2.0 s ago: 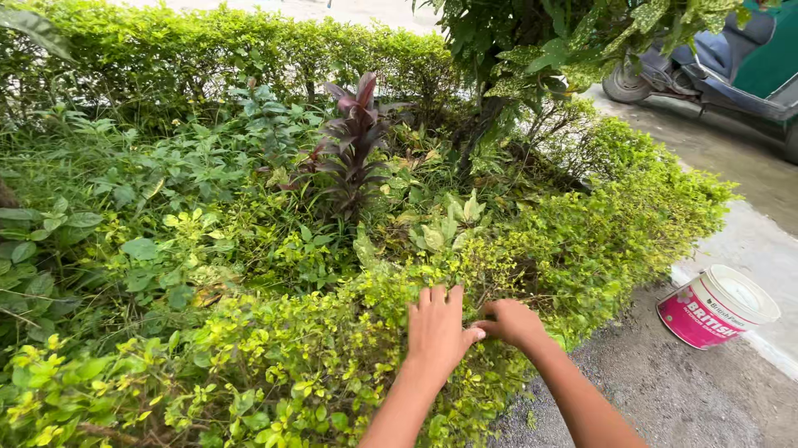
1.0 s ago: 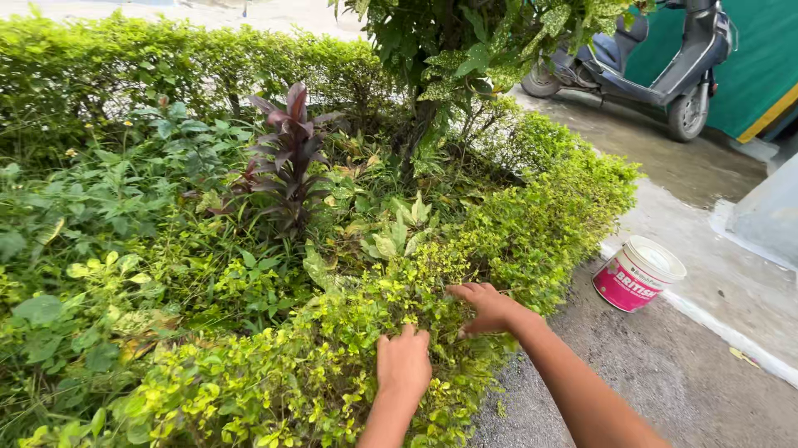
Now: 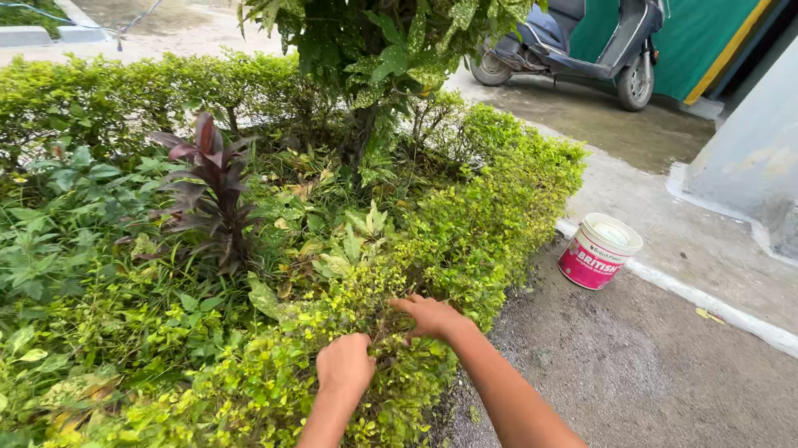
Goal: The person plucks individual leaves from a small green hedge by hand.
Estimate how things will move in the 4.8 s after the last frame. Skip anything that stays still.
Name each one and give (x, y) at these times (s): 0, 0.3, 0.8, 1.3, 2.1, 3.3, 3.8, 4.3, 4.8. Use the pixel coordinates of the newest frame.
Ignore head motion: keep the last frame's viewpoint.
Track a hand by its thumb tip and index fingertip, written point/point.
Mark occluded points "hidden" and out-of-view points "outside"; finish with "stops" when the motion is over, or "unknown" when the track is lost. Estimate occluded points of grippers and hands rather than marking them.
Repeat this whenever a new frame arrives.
left hand: (370, 361)/(364, 353) (358, 360)/(346, 349) (427, 338)/(401, 288) (401, 340)/(401, 329) (414, 314)/(394, 277) (436, 294)/(415, 253) (430, 311)/(411, 270) (411, 285)/(409, 278) (410, 291)/(407, 289)
right hand: (409, 344)/(390, 303) (407, 322)/(402, 317) (440, 311)/(432, 297) (445, 294)/(439, 263) (425, 282)/(415, 244) (430, 284)/(420, 244) (429, 294)/(416, 259) (435, 283)/(428, 267) (436, 280)/(427, 276)

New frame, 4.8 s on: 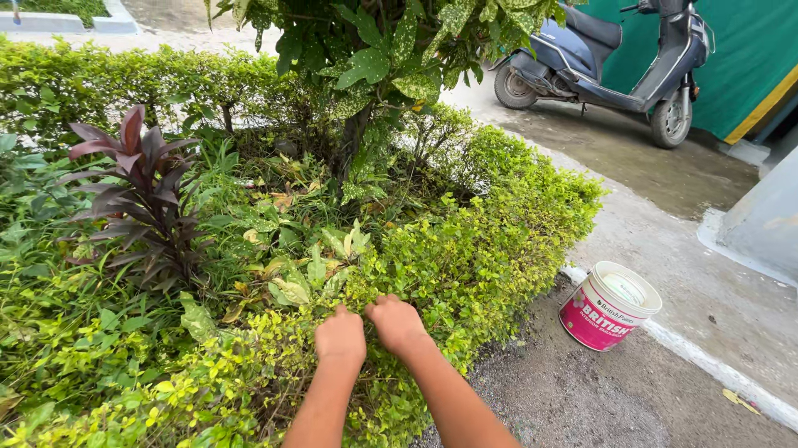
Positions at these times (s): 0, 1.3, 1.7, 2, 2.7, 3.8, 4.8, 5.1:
left hand: (350, 332)/(349, 328) (372, 337)/(357, 319) (355, 339)/(345, 326) (360, 342)/(346, 323) (427, 314)/(390, 301) (381, 323)/(377, 326) (442, 273)/(412, 266) (467, 282)/(436, 266)
right hand: (382, 322)/(374, 315) (392, 339)/(381, 283) (379, 328)/(370, 287) (377, 341)/(362, 293) (427, 314)/(410, 280) (438, 303)/(432, 278) (452, 265)/(451, 264) (473, 272)/(458, 234)

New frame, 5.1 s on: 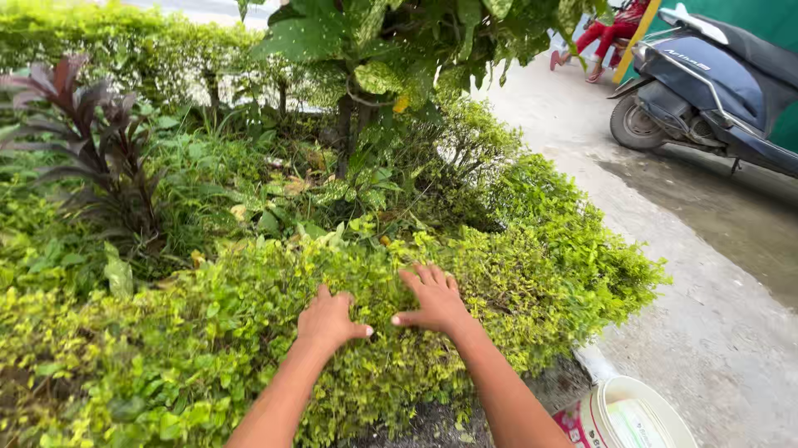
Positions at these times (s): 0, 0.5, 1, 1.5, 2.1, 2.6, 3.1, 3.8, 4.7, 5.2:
left hand: (369, 330)/(348, 297) (349, 308)/(341, 275) (422, 304)/(423, 276) (431, 295)/(429, 299) (420, 295)/(418, 272) (478, 285)/(495, 269) (474, 271)/(466, 271) (551, 324)/(551, 290) (558, 320)/(556, 281) (595, 304)/(582, 262)
right hand: (397, 320)/(399, 267) (457, 315)/(461, 308) (473, 310)/(486, 305) (490, 287)/(493, 288) (524, 312)/(536, 318) (541, 305)/(571, 278) (563, 304)/(570, 294) (566, 355)/(566, 318) (593, 289)/(583, 282) (627, 317)/(634, 288)

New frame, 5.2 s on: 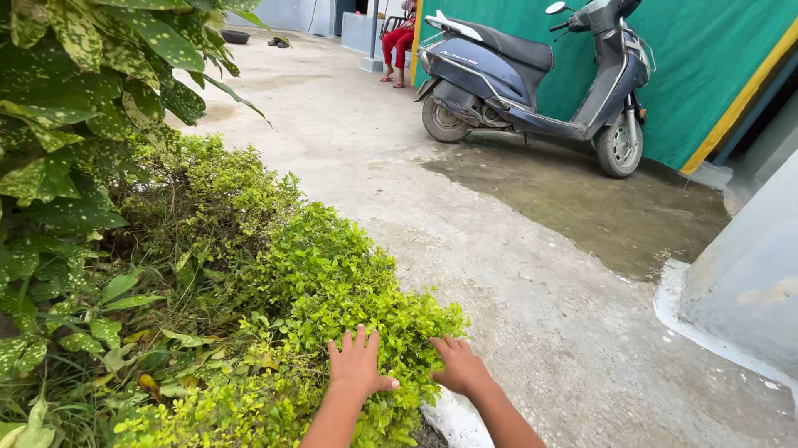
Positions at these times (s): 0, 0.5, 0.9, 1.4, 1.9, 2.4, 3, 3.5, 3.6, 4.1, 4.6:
left hand: (393, 389)/(371, 334) (368, 351)/(361, 336) (351, 344)/(342, 337) (361, 368)/(355, 352) (369, 365)/(364, 348) (375, 370)/(361, 332) (398, 197)/(368, 176) (397, 198)/(365, 176) (397, 202)/(363, 181) (398, 195)/(354, 178) (363, 125)/(319, 113)
right hand: (435, 380)/(435, 338) (424, 340)/(420, 313) (427, 315)/(427, 311) (406, 342)/(402, 327) (406, 354)/(405, 340) (427, 362)/(419, 323) (418, 242)/(418, 205) (409, 231)/(412, 198) (416, 227)/(415, 195) (428, 215)/(392, 185) (398, 150)/(358, 126)

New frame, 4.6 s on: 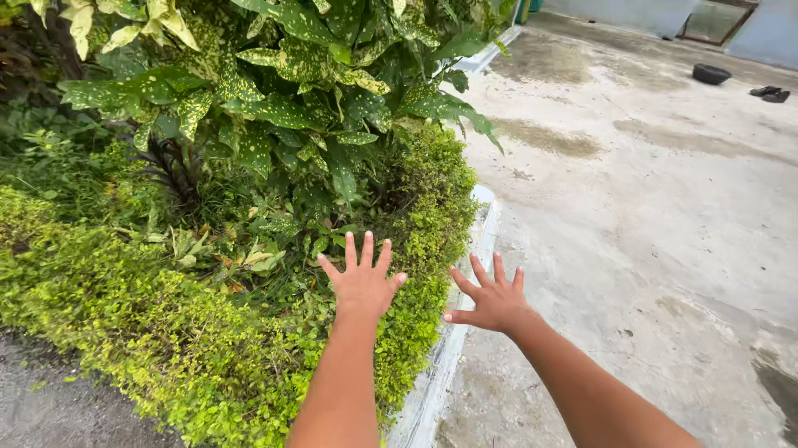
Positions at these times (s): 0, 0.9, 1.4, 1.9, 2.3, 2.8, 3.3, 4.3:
left hand: (404, 276)/(386, 242) (397, 281)/(366, 262) (418, 347)/(369, 321) (371, 340)/(369, 336) (369, 308)/(365, 309) (391, 328)/(385, 325) (391, 284)/(365, 275) (391, 245)/(383, 244)
right hand: (445, 322)/(454, 271) (437, 307)/(417, 268) (424, 327)/(389, 298) (397, 324)/(389, 319) (392, 285)/(386, 278) (413, 300)/(403, 294) (407, 255)/(395, 250) (418, 235)/(403, 222)

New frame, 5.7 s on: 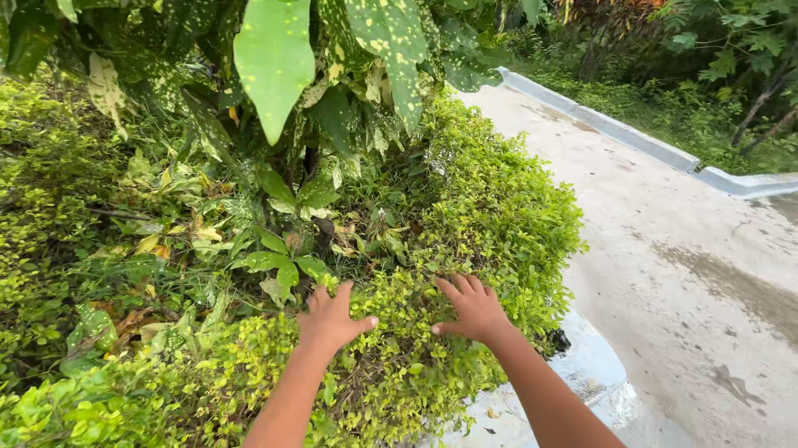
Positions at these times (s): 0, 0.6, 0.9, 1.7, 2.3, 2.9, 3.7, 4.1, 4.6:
left hand: (371, 331)/(346, 291) (335, 317)/(324, 321) (330, 314)/(329, 313) (382, 366)/(354, 319) (424, 359)/(389, 312) (442, 349)/(407, 312) (498, 316)/(468, 266) (492, 344)/(471, 299) (461, 306)/(463, 306)
right hand: (434, 333)/(435, 278) (438, 316)/(442, 309) (433, 315)/(434, 308) (502, 314)/(499, 299) (502, 289)/(489, 274) (509, 307)/(506, 294) (496, 306)/(485, 285) (484, 330)/(469, 283) (480, 312)/(472, 285)

